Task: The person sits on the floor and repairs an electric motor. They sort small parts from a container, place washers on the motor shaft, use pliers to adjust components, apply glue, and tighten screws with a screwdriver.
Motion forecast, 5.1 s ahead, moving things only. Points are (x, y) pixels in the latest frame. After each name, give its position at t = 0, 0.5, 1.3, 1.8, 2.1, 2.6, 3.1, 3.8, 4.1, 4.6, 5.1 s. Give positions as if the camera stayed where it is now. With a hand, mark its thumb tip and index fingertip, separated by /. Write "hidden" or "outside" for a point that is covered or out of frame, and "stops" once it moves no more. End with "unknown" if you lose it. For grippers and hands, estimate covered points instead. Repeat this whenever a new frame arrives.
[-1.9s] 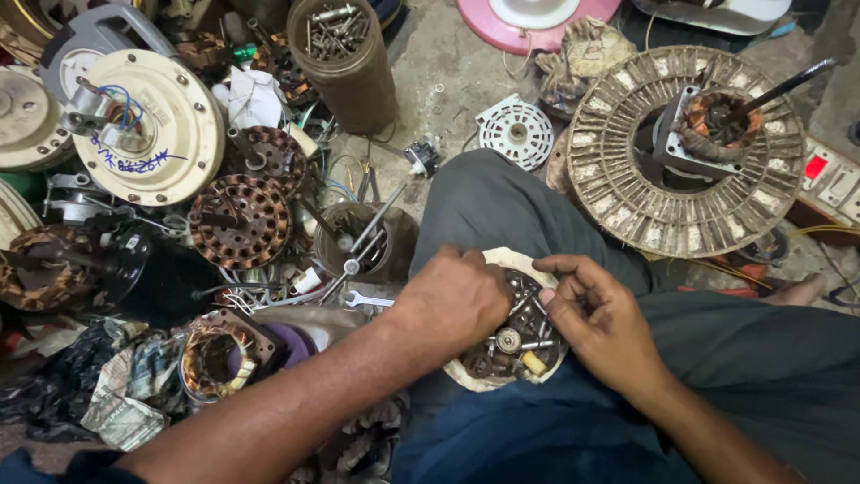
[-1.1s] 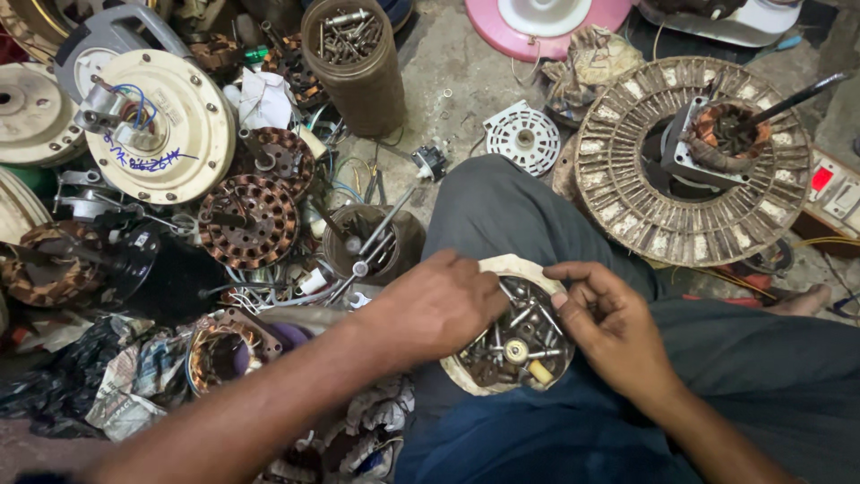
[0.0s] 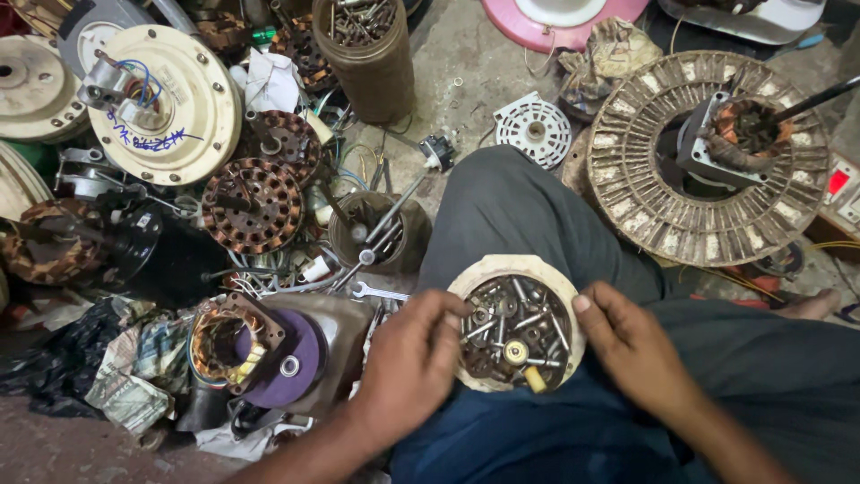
round cream container of small metal parts: (513, 324) (517, 329) (503, 328) (500, 331) (500, 331) (500, 331) (504, 331) (495, 346) (489, 345) stops
left hand: (453, 315)/(460, 306) (493, 325)/(494, 318) (459, 288)/(463, 296) (488, 310)/(496, 321) (484, 300)/(501, 317) (453, 260)/(492, 266) (419, 304)/(429, 343) (445, 284)/(437, 315) (445, 286)/(436, 320) (446, 288)/(429, 323) (448, 290)/(427, 328)
right hand: (577, 302)/(584, 325) (577, 309)/(578, 332) (561, 302)/(551, 315) (507, 335)/(506, 313) (533, 318)/(525, 318) (545, 297)/(513, 269) (566, 296)/(552, 280) (515, 329)/(496, 298) (512, 336)/(508, 312) (502, 355)/(489, 302) (510, 327)/(503, 300)

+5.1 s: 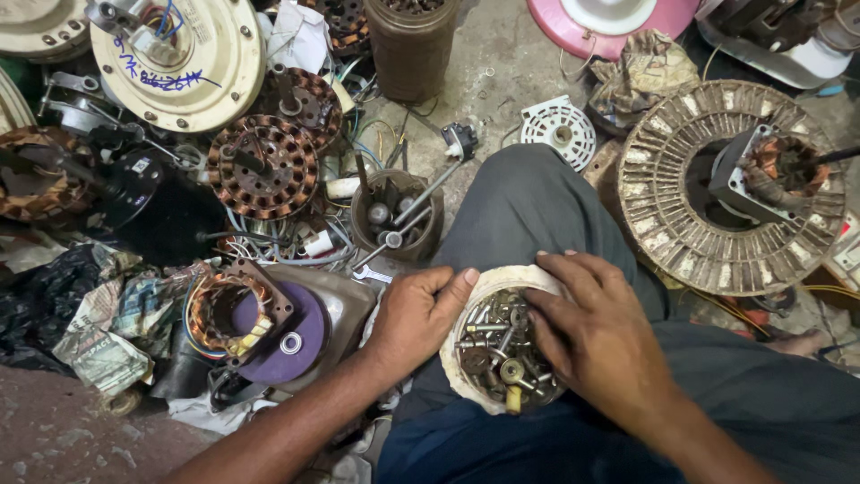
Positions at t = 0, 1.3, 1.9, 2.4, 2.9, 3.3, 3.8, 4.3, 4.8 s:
round cream container of small metal parts: (505, 339) (514, 338) (514, 338) (512, 340) (509, 339) (509, 340) (507, 341) (503, 338) (550, 329)
left hand: (472, 274)/(443, 310) (542, 328)/(549, 319) (439, 273)/(455, 278) (477, 289)/(464, 311) (473, 285)/(459, 309) (474, 286)/(461, 311) (472, 287)/(458, 310) (472, 283)/(461, 299) (560, 301)/(551, 289)
right hand: (534, 320)/(531, 293) (578, 328)/(567, 289) (532, 345)/(529, 320) (541, 352)/(543, 330) (530, 344)/(529, 313) (526, 340)/(515, 314) (520, 336)/(517, 325) (528, 329)/(533, 318) (575, 299)/(570, 297)

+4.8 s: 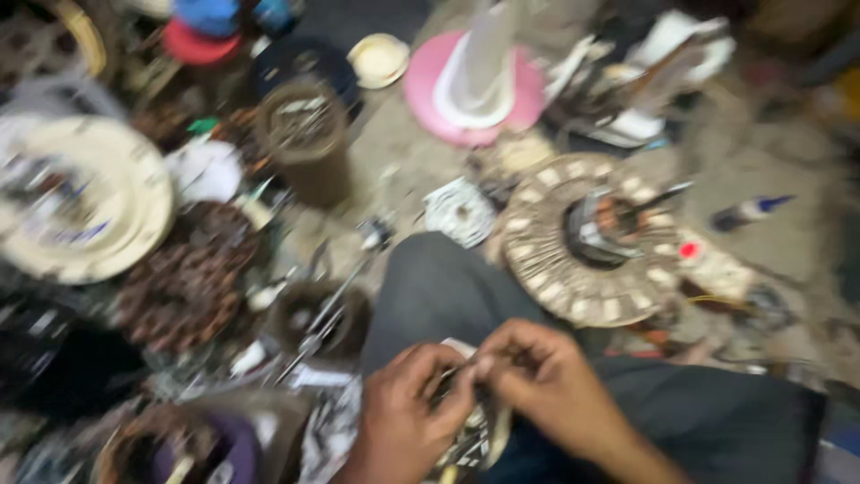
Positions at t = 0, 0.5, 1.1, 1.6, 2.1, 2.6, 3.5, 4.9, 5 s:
handful of small washers: hidden (532, 307) (564, 309) (568, 318) (571, 324) (573, 329) (575, 331) hidden hidden
left hand: (470, 375)/(460, 365) (509, 265)/(551, 266) (542, 254)/(605, 243) (499, 236)/(624, 245) (503, 244)/(625, 257) (508, 245)/(632, 262) (518, 248)/(640, 272) (508, 312)/(518, 294) (462, 314)/(475, 300)
right hand: (487, 368)/(484, 367) (732, 255)/(733, 254) (675, 301)/(677, 276) (635, 325)/(639, 295) (627, 326)/(636, 306) (609, 328)/(613, 310) (628, 313)/(630, 289) (636, 301)/(628, 294) (647, 311)/(634, 305)

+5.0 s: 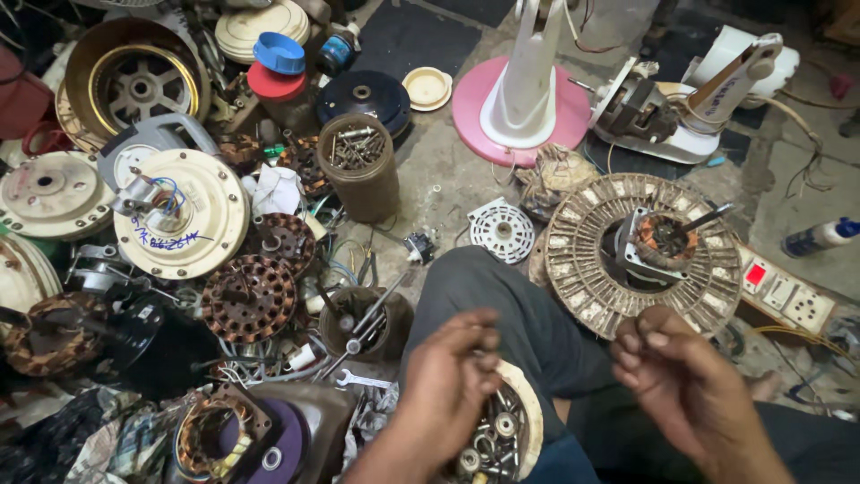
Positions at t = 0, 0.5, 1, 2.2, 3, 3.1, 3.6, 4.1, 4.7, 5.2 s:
round cream container of small metal parts: (484, 429) (470, 417) (470, 348) (457, 346) (463, 347) (460, 348) (453, 352) (449, 351) (456, 348) (464, 345)
left hand: (476, 332)/(489, 319) (417, 374)/(417, 390) (410, 321)/(423, 345) (485, 418)/(419, 320) (477, 366)/(423, 288) (473, 403)/(429, 289) (454, 354)/(432, 293) (452, 347)/(431, 293) (458, 367)/(432, 291) (458, 370)/(431, 293)
right hand: (662, 336)/(649, 331) (550, 364)/(546, 381) (529, 325)/(530, 313) (523, 300)/(511, 286) (494, 387)/(510, 301) (477, 374)/(498, 293) (467, 333)/(496, 299) (468, 375)/(483, 300) (481, 371)/(493, 303) (497, 441)/(459, 393)

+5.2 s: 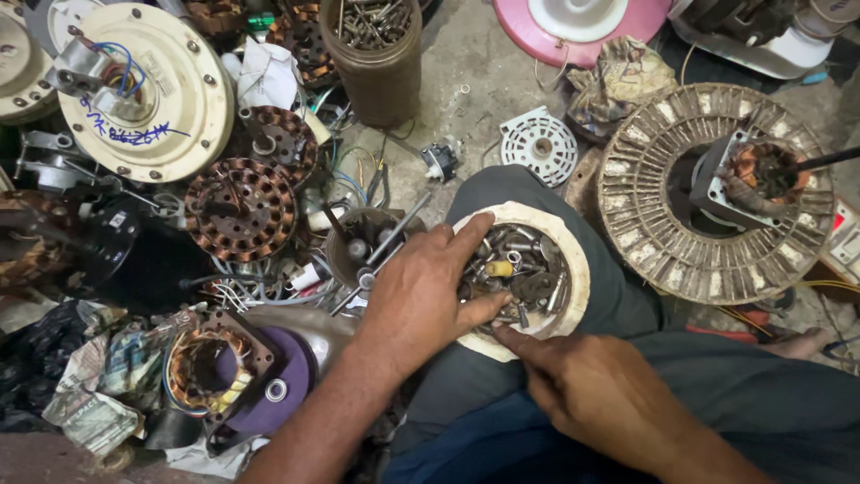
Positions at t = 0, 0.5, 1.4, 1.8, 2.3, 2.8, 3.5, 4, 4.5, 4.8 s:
left hand: (501, 306)/(476, 215) (500, 302)/(475, 212) (497, 305)/(473, 214) (496, 305)/(475, 215) (505, 307)/(460, 212) (573, 338)/(566, 322) (502, 339)/(503, 325) (502, 358)/(481, 326) (504, 352)/(481, 324) (506, 348)/(480, 321)
right hand: (536, 383)/(496, 329) (529, 374)/(504, 332) (519, 364)/(508, 341) (518, 358)/(509, 332) (580, 320)/(569, 325) (594, 320)/(579, 323) (592, 329)/(582, 320) (542, 355)/(532, 324) (525, 371)/(516, 324) (513, 381)/(502, 314)

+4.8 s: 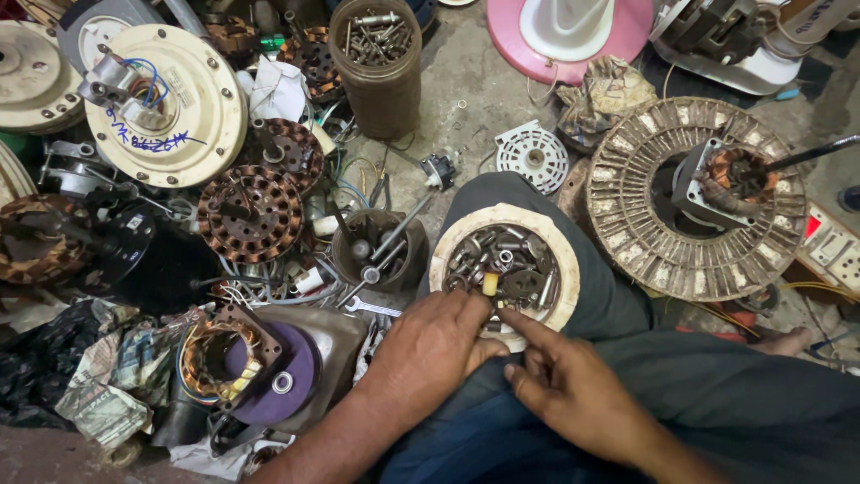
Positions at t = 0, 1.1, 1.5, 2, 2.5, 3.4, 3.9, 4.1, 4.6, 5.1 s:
handful of small washers: hidden hidden hidden hidden hidden hidden (650, 317) (688, 284) (705, 277) (710, 279)
left hand: (502, 344)/(477, 318) (479, 321)/(473, 303) (476, 319)/(471, 304) (477, 323)/(472, 307) (517, 320)/(520, 307) (651, 258)/(678, 276) (640, 275)/(678, 280) (651, 232)/(734, 237) (661, 217)/(746, 225) (681, 226)/(761, 231)
right hand: (510, 378)/(499, 314) (540, 358)/(517, 329) (524, 352)/(516, 316) (502, 357)/(507, 338) (563, 316)/(551, 319) (666, 320)/(678, 301) outside outside (767, 275)/(753, 263) (747, 281)/(744, 273)

